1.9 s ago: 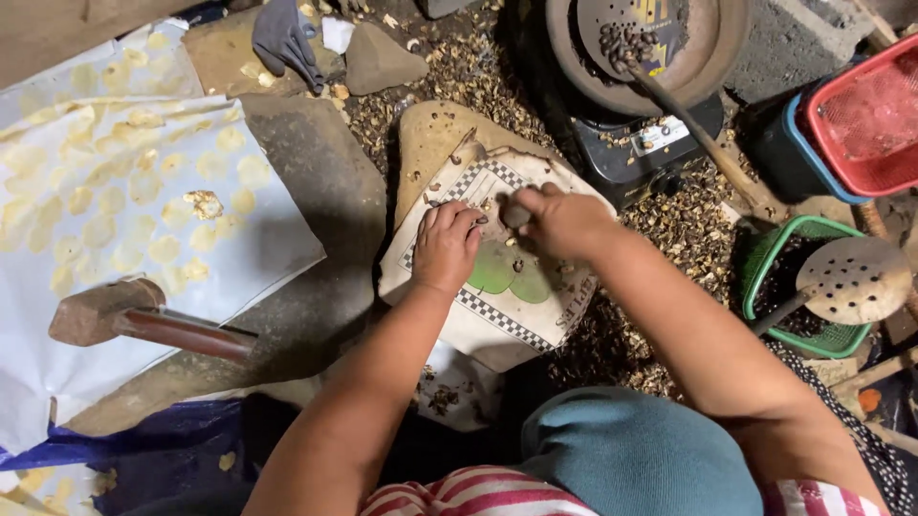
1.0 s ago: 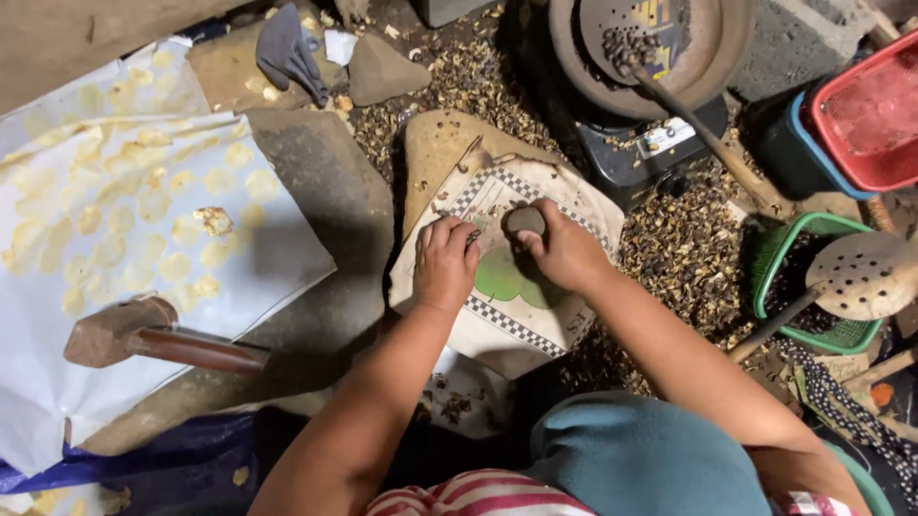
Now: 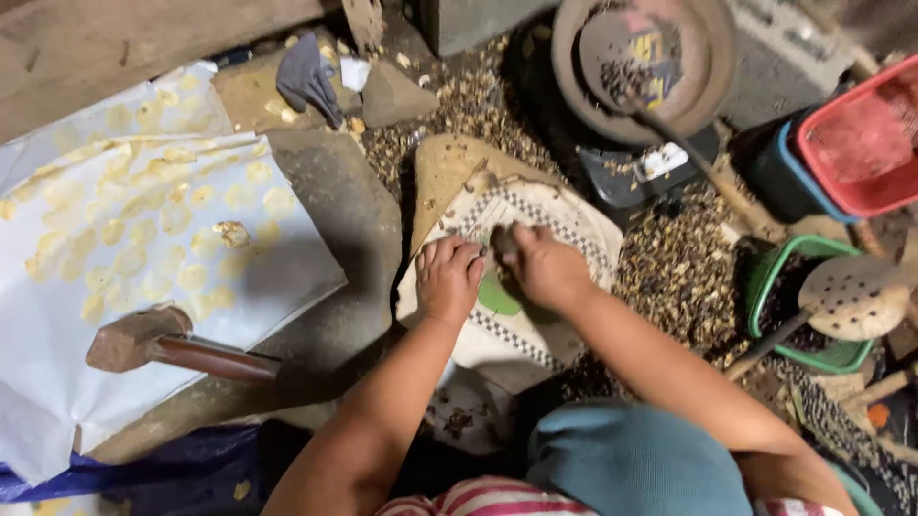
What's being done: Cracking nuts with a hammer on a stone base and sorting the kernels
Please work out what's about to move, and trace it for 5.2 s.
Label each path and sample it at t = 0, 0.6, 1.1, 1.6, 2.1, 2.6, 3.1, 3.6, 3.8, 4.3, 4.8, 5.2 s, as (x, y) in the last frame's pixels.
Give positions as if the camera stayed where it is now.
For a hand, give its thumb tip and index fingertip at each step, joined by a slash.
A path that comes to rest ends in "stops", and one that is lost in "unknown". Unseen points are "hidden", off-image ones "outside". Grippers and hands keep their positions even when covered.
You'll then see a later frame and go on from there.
round gray stone: (506, 244) (499, 237) (483, 241) (546, 241) (539, 241) (542, 239) (561, 223) (554, 225) (564, 204) stops
left hand: (484, 264)/(478, 250) (472, 265)/(468, 253) (470, 283)/(445, 237) (482, 261)/(474, 250) (506, 268)/(494, 233) (518, 289)/(494, 241) (512, 292)/(491, 241) (510, 292)/(499, 247) (500, 279)/(501, 251) (501, 279)/(503, 264) (468, 267)/(473, 269) (500, 289)/(511, 266)
right hand: (511, 261)/(515, 234) (506, 256)/(514, 224) (493, 261)/(497, 223) (545, 255)/(559, 223) (538, 258)/(545, 224) (537, 253)/(556, 238) (563, 245)/(573, 214) (567, 245)/(559, 213) (589, 248)/(591, 232) (534, 280)/(543, 270) (551, 269)/(554, 257) (528, 248)/(530, 246)

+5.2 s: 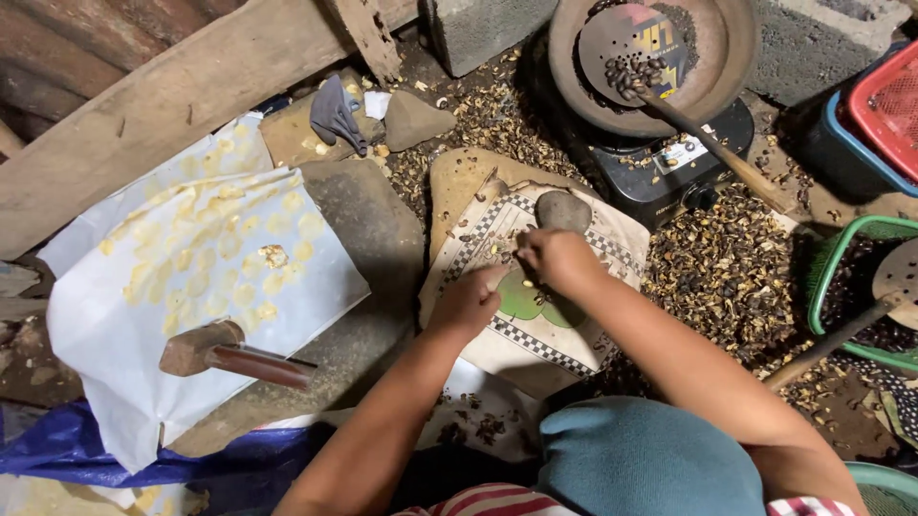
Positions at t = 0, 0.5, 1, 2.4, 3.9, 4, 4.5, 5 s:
hammer with brown handle: (227, 357) (227, 357) (227, 357) (227, 357) (331, 241) (303, 236) (319, 255) (326, 250)
handful of pale kernels: (496, 275) (483, 252) hidden (50, 340) (202, 305) stops
left hand: (498, 292)/(510, 270) (487, 254)/(490, 243) (521, 288)/(522, 282) (28, 321)/(56, 292) (296, 275)/(302, 265) (315, 271)/(309, 251) (256, 288)/(244, 279) (244, 287)/(234, 282)
right hand: (526, 251)/(529, 249) (544, 280)/(547, 271) (545, 278)/(544, 267) (279, 339)/(281, 315) (332, 262)/(364, 245) (311, 254)/(340, 241) (323, 271)/(360, 260) (331, 265)/(365, 257)

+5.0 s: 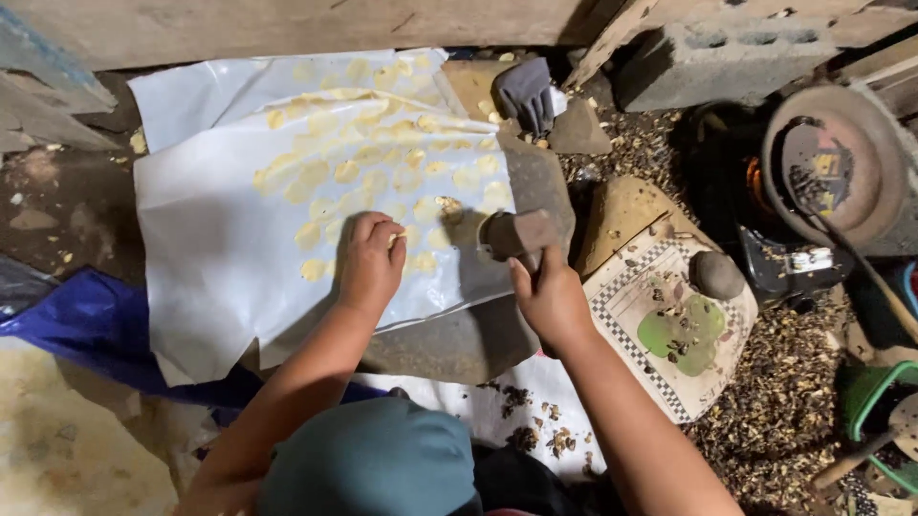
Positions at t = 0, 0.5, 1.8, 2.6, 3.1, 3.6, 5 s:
hammer with brown handle: (525, 247) (581, 282) (487, 271) (481, 302) (479, 290) (503, 314) (478, 281)
left hand: (403, 240)/(401, 232) (473, 271)/(468, 266) (389, 255)/(385, 241) (416, 260)/(412, 250) (389, 266)/(391, 253) (423, 280)/(423, 262) (411, 304)/(412, 301)
right hand: (515, 261)/(538, 266) (554, 311)/(552, 294) (480, 293)/(507, 288) (476, 320)/(474, 297) (472, 310)/(498, 299) (473, 323)/(474, 303) (467, 311)/(495, 304)

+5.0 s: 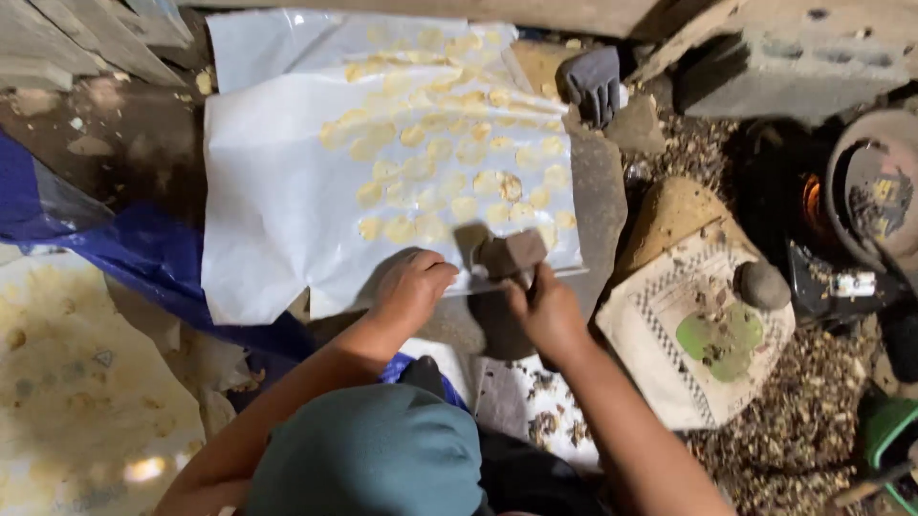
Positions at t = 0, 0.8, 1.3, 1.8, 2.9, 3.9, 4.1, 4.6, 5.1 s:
round gray stone: (762, 285) (762, 285) (762, 285) (762, 285) (762, 285) (741, 298) (737, 301) (758, 375) (705, 353)
hammer with brown handle: (516, 264) (563, 253) (547, 254) (501, 262) stops
white plastic sheet with flattened kernels: (387, 189) (392, 181) (416, 191) (392, 178) stops
handful of dark roasted nuts: hidden hidden hidden outside (881, 256) (775, 310) hidden hidden hidden
left hand: (448, 275)/(449, 273) (436, 239)/(419, 177) (452, 233)/(431, 179) (276, 345)/(305, 322) (718, 339)/(714, 334) (713, 299)/(733, 305) (710, 323)/(705, 330) (681, 346)/(694, 336) (673, 346)/(686, 333)
right hand: (504, 290)/(532, 289) (531, 280)/(558, 286) (533, 273)/(559, 277) (728, 319)/(747, 315) (894, 261)/(906, 267) (848, 279)/(821, 277) (737, 320)/(756, 292) (763, 384)/(775, 365) (712, 368)/(727, 342)

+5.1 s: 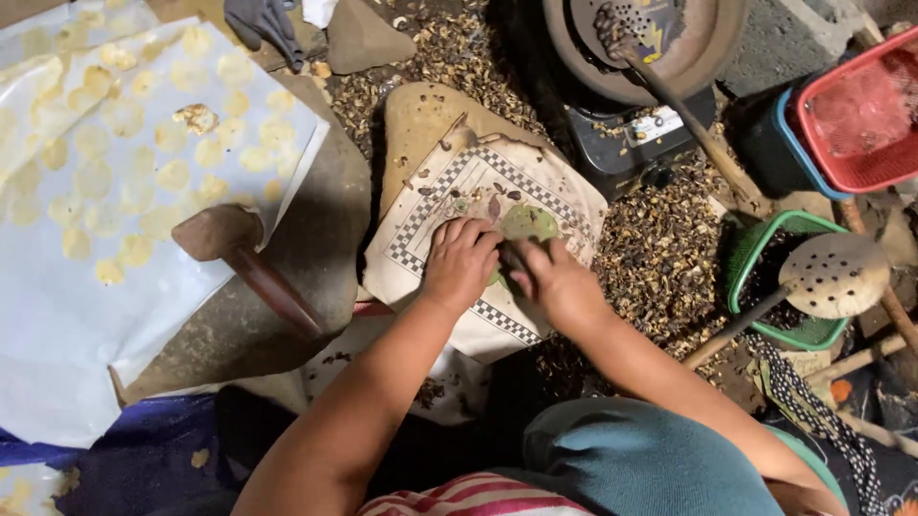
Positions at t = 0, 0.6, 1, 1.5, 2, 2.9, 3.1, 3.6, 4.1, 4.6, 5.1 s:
round gray stone: (516, 255) (525, 259) (535, 246) (525, 250) (521, 231) (514, 238) (500, 246) (504, 229) (499, 235) (497, 232) (479, 241)
left hand: (495, 258)/(499, 240) (498, 259)/(497, 246) (491, 255)/(494, 239) (485, 257)/(487, 242) (481, 253)/(481, 239) (478, 250)/(474, 238) (479, 253)/(477, 241) (467, 249)/(473, 228) (474, 253)/(474, 237) (459, 247)/(459, 233) (452, 250)/(458, 230)
right hand: (517, 274)/(525, 237) (524, 278)/(531, 242) (534, 258)/(548, 227) (527, 270)/(528, 233) (521, 251)/(529, 220) (516, 250)/(529, 227) (503, 271)/(504, 235) (508, 252)/(514, 216) (503, 262)/(508, 226) (503, 259)/(508, 227) (485, 259)/(485, 225)

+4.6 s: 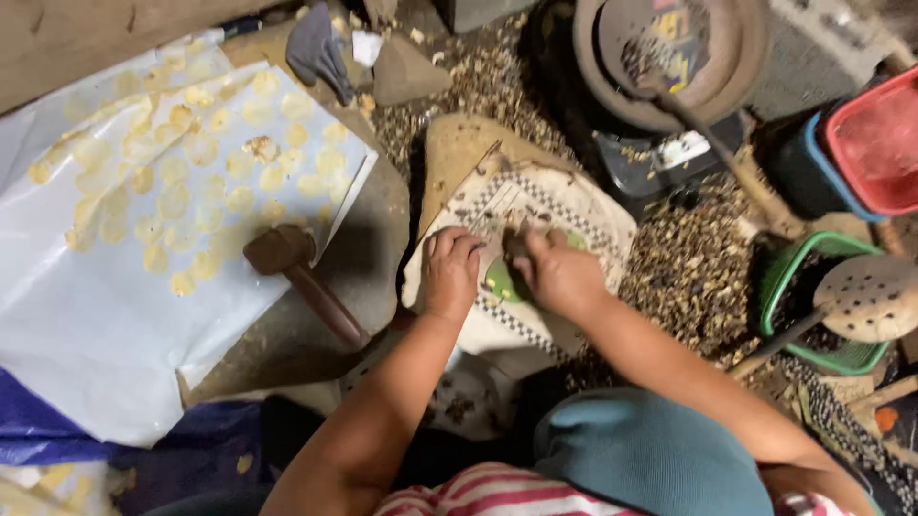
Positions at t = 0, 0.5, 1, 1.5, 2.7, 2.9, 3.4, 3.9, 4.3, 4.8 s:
round gray stone: (519, 244) (502, 251) (508, 262) (508, 241) (485, 246) (538, 227) (557, 243) (541, 238) (533, 235) (543, 234)
left hand: (483, 257)/(483, 244) (476, 259)/(481, 241) (488, 265)/(486, 252) (466, 261)/(473, 243) (460, 276)/(463, 241) (484, 298)/(483, 283) (524, 249)/(529, 217) (506, 297)/(483, 243) (502, 296)/(485, 243) (574, 394)/(584, 411)
right hand: (524, 268)/(529, 238) (507, 267)/(507, 235) (513, 281)/(512, 250) (511, 259)/(518, 229) (497, 267)/(488, 238) (535, 243)/(545, 215) (557, 258)/(571, 228) (546, 252)/(554, 222) (540, 254)/(544, 229) (548, 244)/(562, 220)

